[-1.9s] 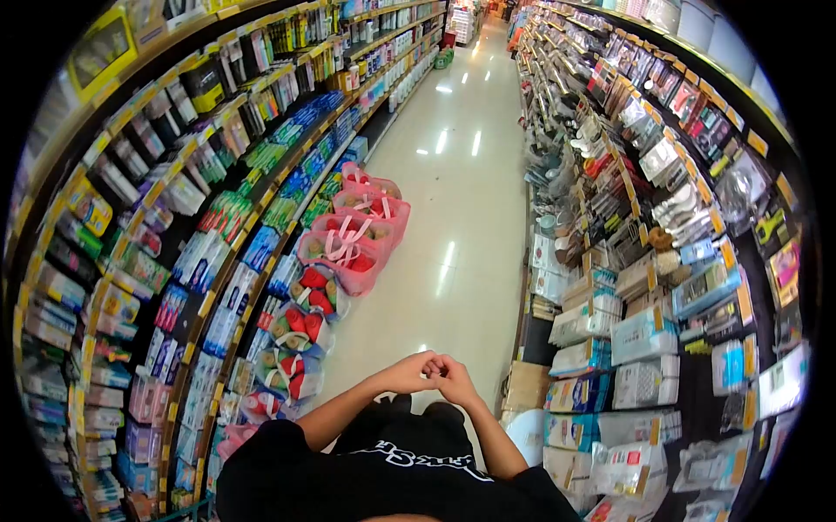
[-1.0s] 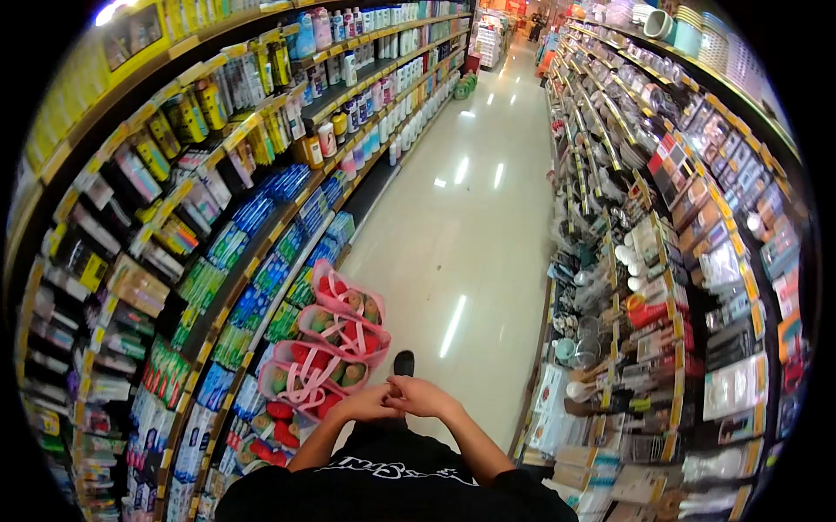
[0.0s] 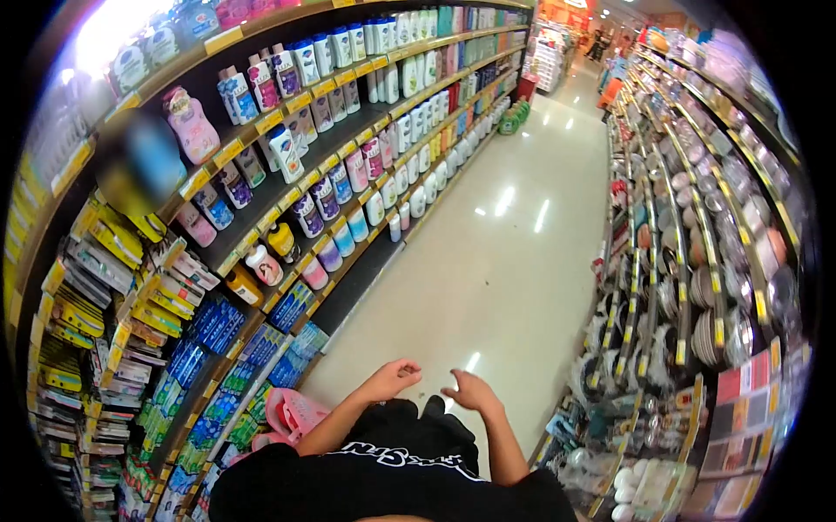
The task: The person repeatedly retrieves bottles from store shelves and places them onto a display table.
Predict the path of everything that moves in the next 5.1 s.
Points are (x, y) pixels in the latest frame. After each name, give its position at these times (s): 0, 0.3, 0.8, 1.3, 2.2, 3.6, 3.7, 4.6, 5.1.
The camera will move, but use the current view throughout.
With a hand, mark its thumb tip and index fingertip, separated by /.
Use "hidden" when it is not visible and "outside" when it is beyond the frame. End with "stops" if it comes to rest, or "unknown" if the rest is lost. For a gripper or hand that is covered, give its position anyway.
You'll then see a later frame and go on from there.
white body wash bottle with light green cap: (391, 82) (391, 82) (391, 82) (391, 82) (401, 90) outside outside hidden hidden
left hand: (418, 376)/(418, 369) (420, 279)/(420, 277) (425, 144)/(423, 144) (401, 86)/(389, 83) (403, 101)/(390, 89) outside outside unknown
right hand: (441, 391)/(453, 369) (439, 277)/(439, 262) (431, 56)/(426, 50) (422, 73)/(414, 67) (405, 92)/(398, 76) outside outside unknown

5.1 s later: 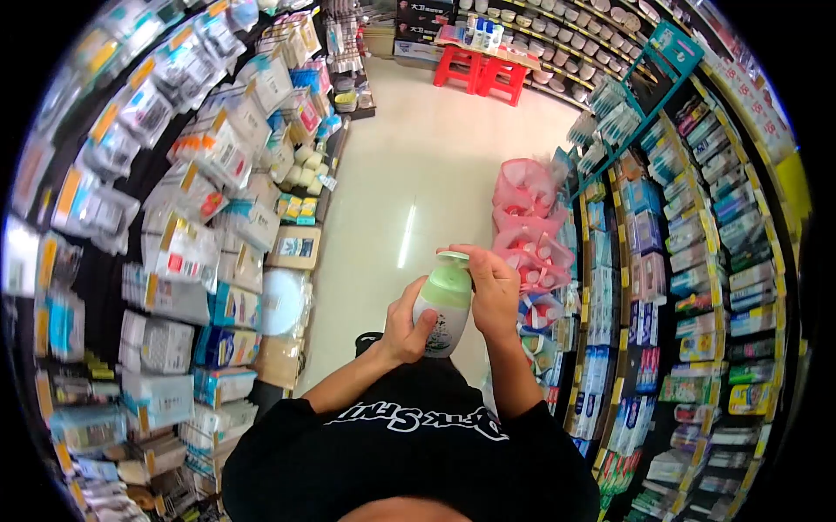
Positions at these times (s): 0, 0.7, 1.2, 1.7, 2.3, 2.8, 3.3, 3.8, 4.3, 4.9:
white body wash bottle with light green cap: (443, 307) (478, 66) (478, 29) (481, 5) outside (508, 7) (503, 26) (501, 28) (503, 27) hidden
left hand: (433, 312)/(431, 277) (473, 78)/(464, 69) (476, 36)/(472, 38) (480, 10)/(478, 12) (501, 2)/(498, 3) (506, 13)/(504, 11) (501, 33)/(499, 32) (498, 30)/(497, 32) (507, 34)/(506, 37) (521, 51)/(518, 56)
right hand: (475, 251)/(450, 250) (494, 47)/(477, 53) (486, 21)/(478, 22) (486, 2)/(481, 1) outside (507, 9)/(511, 8) (502, 28)/(504, 27) (498, 32)/(501, 31) (510, 38)/(512, 40) (512, 41)/(518, 46)

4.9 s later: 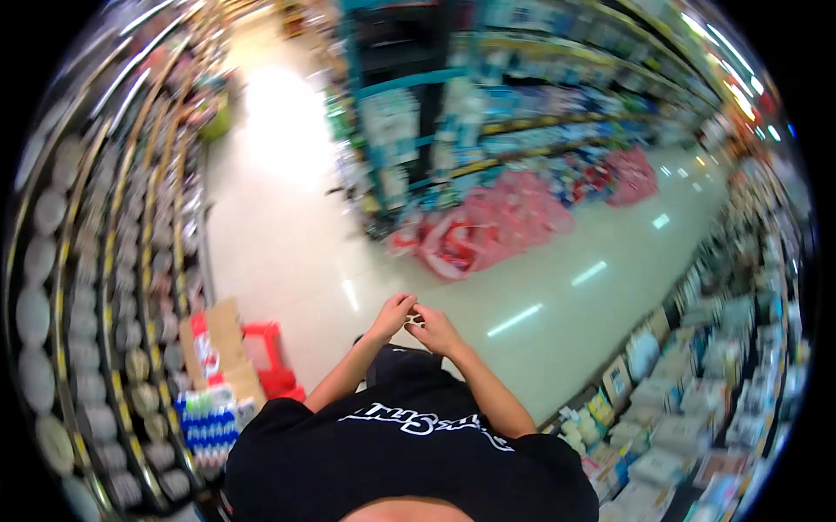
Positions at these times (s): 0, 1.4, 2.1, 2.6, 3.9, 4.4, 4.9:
left hand: (413, 297)/(417, 300) (684, 233)/(680, 239) (704, 199)/(698, 202) (702, 192)/(699, 195) (707, 158)/(704, 159) (700, 130)/(699, 130) (696, 103)/(694, 103)
right hand: (406, 326)/(407, 309) (677, 240)/(676, 238) (699, 205)/(698, 203) (714, 189)/(717, 188) (713, 154)/(712, 152) (707, 133)/(707, 131) (700, 111)/(700, 110)

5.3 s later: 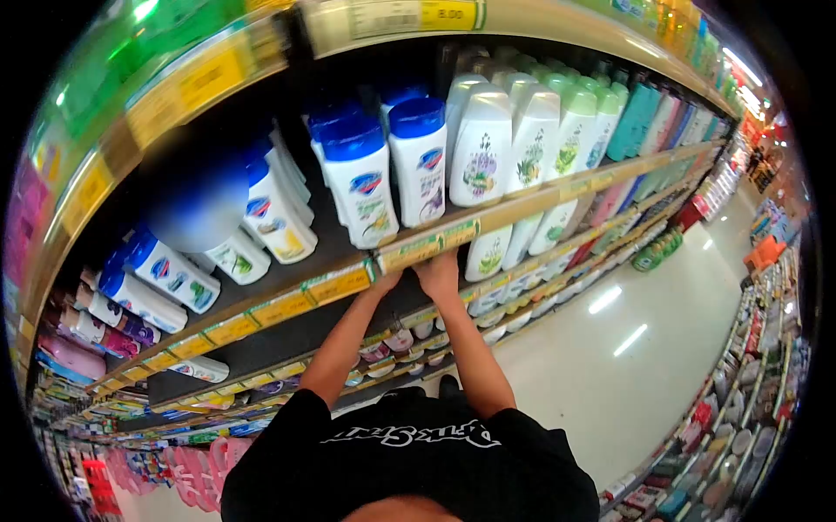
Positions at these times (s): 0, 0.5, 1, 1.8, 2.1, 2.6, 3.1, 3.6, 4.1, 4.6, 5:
left hand: (409, 255)/(401, 239) (391, 267)/(384, 251) (382, 269)/(378, 251) (411, 265)/(405, 259) (457, 257)/(452, 238) (475, 250)/(478, 226) (479, 243)/(482, 222) (481, 231)/(482, 214) (477, 239)/(476, 223) (471, 225)/(469, 212) (465, 212)/(461, 200)
right hand: (416, 257)/(434, 230) (417, 249)/(426, 237) (417, 243)/(425, 230) (433, 279)/(447, 253) (479, 261)/(518, 233) (478, 261)/(520, 233) (472, 258)/(514, 231) (472, 266)/(509, 235) (477, 270)/(512, 238) stops

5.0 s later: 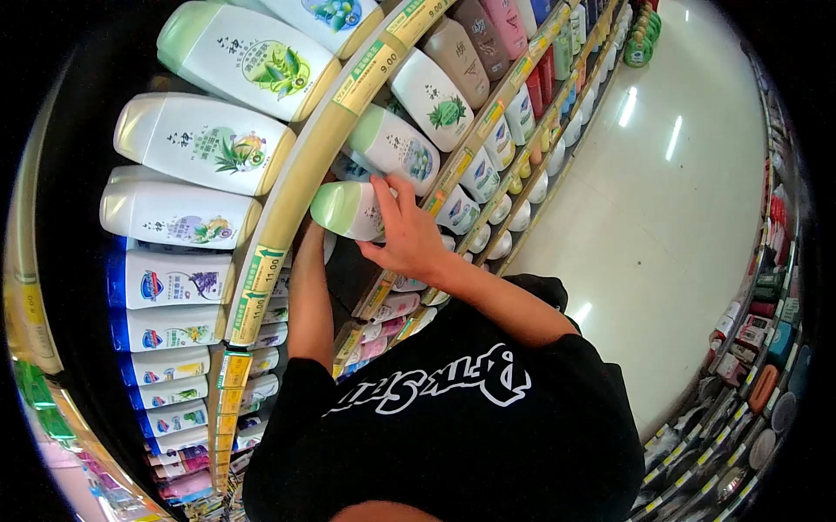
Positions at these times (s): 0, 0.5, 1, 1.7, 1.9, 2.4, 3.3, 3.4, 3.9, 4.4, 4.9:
white body wash bottle with light green cap and green leaf label: (353, 211) (352, 223) (352, 321) outside outside outside outside outside outside outside outside
left hand: (339, 168)/(331, 158) (327, 179)/(319, 171) (372, 336)/(352, 311) outside/(356, 521) outside outside outside outside outside outside outside
right hand: (367, 242)/(378, 179) (366, 249)/(371, 189) (345, 352)/(340, 292) outside outside outside outside outside outside outside outside

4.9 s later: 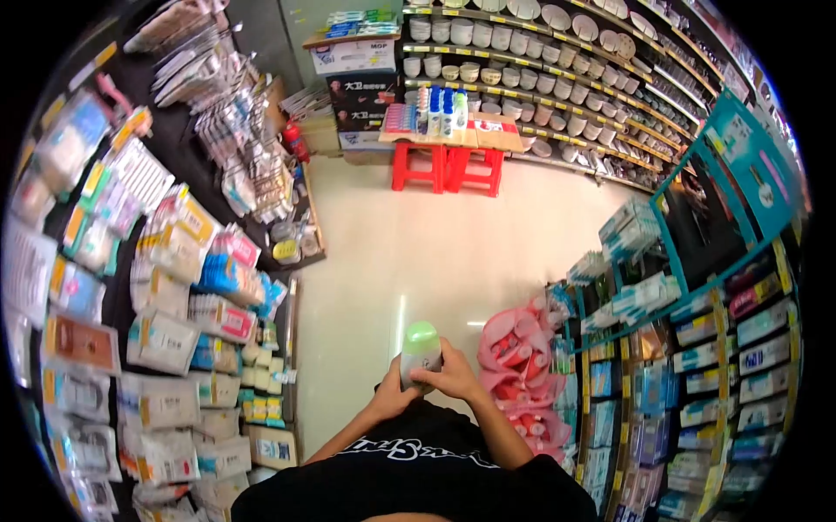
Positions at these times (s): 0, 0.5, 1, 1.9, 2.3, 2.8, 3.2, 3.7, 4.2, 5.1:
white body wash bottle with light green cap and green leaf label: (421, 356) (459, 186) (468, 113) (469, 105) (467, 111) (464, 108) (466, 104) hidden hidden hidden
left hand: (422, 380)/(414, 352) (462, 185)/(459, 173) (470, 111)/(470, 104) (467, 104)/(468, 103) (463, 108)/(464, 106) (462, 109)/(461, 106) (470, 110)/(470, 106) (429, 192)/(436, 199) (415, 300)/(420, 306) outside
right hand: (414, 373)/(425, 343) (455, 200)/(463, 187) (470, 123)/(472, 115) (469, 107)/(469, 113) (464, 111)/(468, 118) (470, 119)/(473, 127) (478, 138)/(480, 146) (440, 192)/(439, 200) (420, 312)/(419, 315) outside

